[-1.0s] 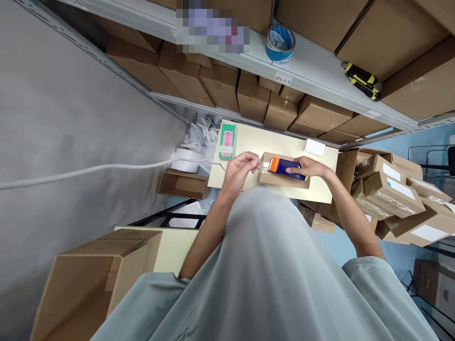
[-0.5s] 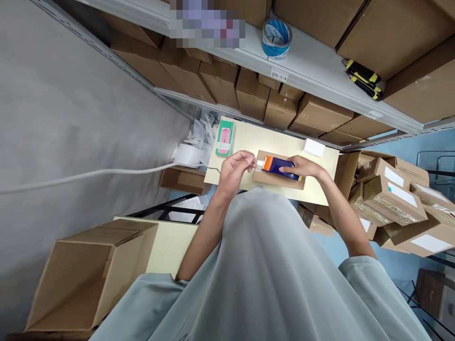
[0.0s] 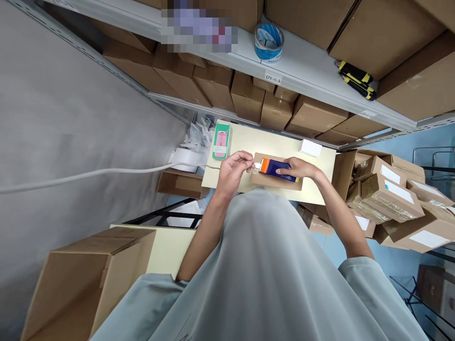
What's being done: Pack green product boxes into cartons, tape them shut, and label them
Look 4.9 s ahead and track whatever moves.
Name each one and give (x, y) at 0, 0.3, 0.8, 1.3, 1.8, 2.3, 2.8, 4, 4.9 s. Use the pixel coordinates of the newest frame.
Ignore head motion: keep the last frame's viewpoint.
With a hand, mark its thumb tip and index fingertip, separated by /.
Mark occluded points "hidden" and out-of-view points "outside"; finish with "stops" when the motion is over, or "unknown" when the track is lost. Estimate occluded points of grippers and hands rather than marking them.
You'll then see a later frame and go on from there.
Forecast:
left hand: (254, 164)/(251, 163) (254, 161)/(253, 162) (254, 163)/(252, 165) (254, 164)/(249, 160) (256, 163)/(249, 155) (257, 163)/(247, 155) (255, 160)/(248, 147) (260, 161)/(252, 143) (264, 167)/(254, 144)

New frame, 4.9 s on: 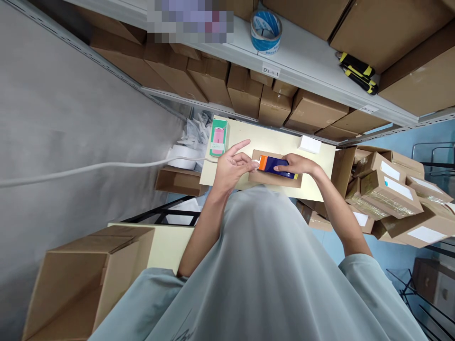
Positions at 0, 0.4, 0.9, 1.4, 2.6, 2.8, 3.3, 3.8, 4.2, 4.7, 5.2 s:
left hand: (262, 165)/(251, 142) (257, 160)/(253, 147) (255, 156)/(250, 145) (260, 160)/(252, 148) (257, 158)/(253, 147) (259, 160)/(253, 148) (255, 155)/(253, 146) (257, 155)/(254, 146) (253, 152)/(252, 145) (255, 155)/(254, 148) (253, 151)/(242, 131)

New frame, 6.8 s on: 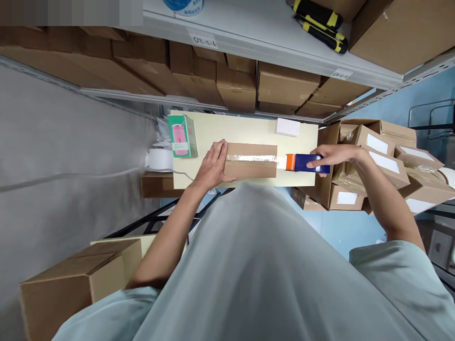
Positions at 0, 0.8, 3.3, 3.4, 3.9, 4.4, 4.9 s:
small brown cardboard carton: (248, 161) (250, 160) (247, 160) (244, 152) (247, 140) (247, 162) (244, 155)
orange and blue tape dispenser: (307, 163) hidden (255, 4) stops
left hand: (239, 179)/(227, 142) (243, 179)/(228, 141) (222, 150)/(224, 146) (210, 149)/(217, 143) (215, 165)/(214, 152) (210, 156)/(206, 149) (205, 159)/(199, 147)

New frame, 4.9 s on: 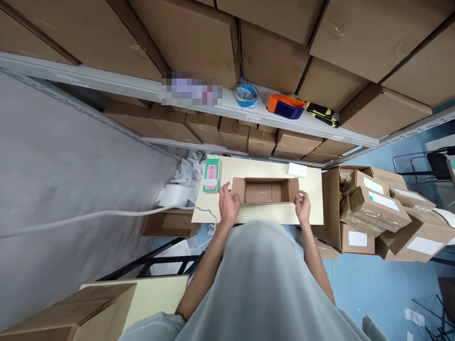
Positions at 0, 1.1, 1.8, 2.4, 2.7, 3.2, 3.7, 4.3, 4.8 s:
small brown cardboard carton: (266, 190) (246, 206) (177, 316) outside outside outside outside stops
crumpled paper wad: hidden hidden hidden hidden hidden hidden (76, 317) outside outside
left hand: (236, 193)/(232, 183) (222, 225)/(211, 214) outside outside outside outside outside outside outside
right hand: (296, 195)/(297, 192) (269, 203)/(272, 196) (190, 289)/(196, 268) outside/(144, 314) (119, 337)/(132, 312) outside outside/(71, 340) outside outside

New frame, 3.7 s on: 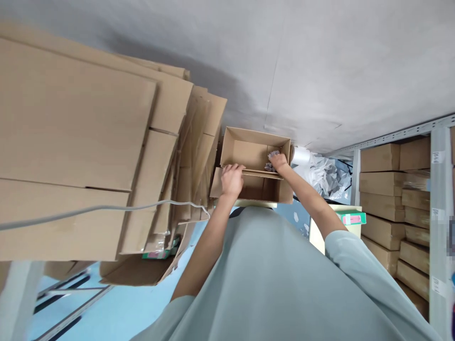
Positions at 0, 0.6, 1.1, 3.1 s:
crumpled paper wad: (273, 156) (269, 188) (254, 185) (254, 185)
right hand: (266, 168)/(270, 163) (277, 190)/(276, 189) (270, 167)/(268, 164) (269, 159)/(270, 155)

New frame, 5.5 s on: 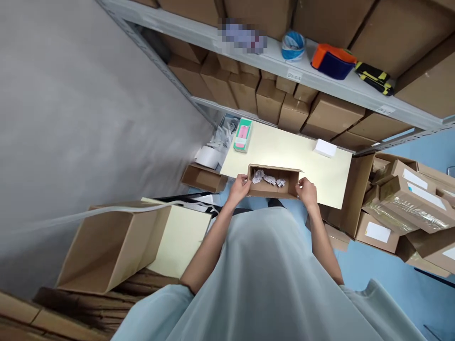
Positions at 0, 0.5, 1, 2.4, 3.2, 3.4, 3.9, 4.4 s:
small brown cardboard carton: (274, 182) (284, 169) stops
green product box with pink picture: (242, 135) (242, 135) (242, 135) (283, 174) (284, 168) (281, 169) (280, 163) (280, 159)
crumpled paper wad: (269, 179) (283, 165) (274, 162) hidden hidden hidden hidden hidden
crumpled paper wad: (281, 183) (293, 169) (283, 166) hidden hidden hidden hidden hidden
crumpled paper wad: (258, 175) (273, 160) (265, 157) hidden hidden hidden hidden hidden
left hand: (249, 181)/(248, 178) (262, 165)/(261, 162) (244, 148)/(231, 140) (263, 170)/(276, 157) (266, 165)/(279, 153) (265, 165)/(277, 155) (252, 163)/(254, 157) (185, 210)/(188, 209)
right hand: (298, 185)/(297, 183) (306, 177)/(304, 177) (286, 142)/(289, 142) (299, 178)/(298, 161) (299, 175)/(300, 159) (297, 175)/(298, 160) (289, 164)/(287, 156) (209, 204)/(206, 196)

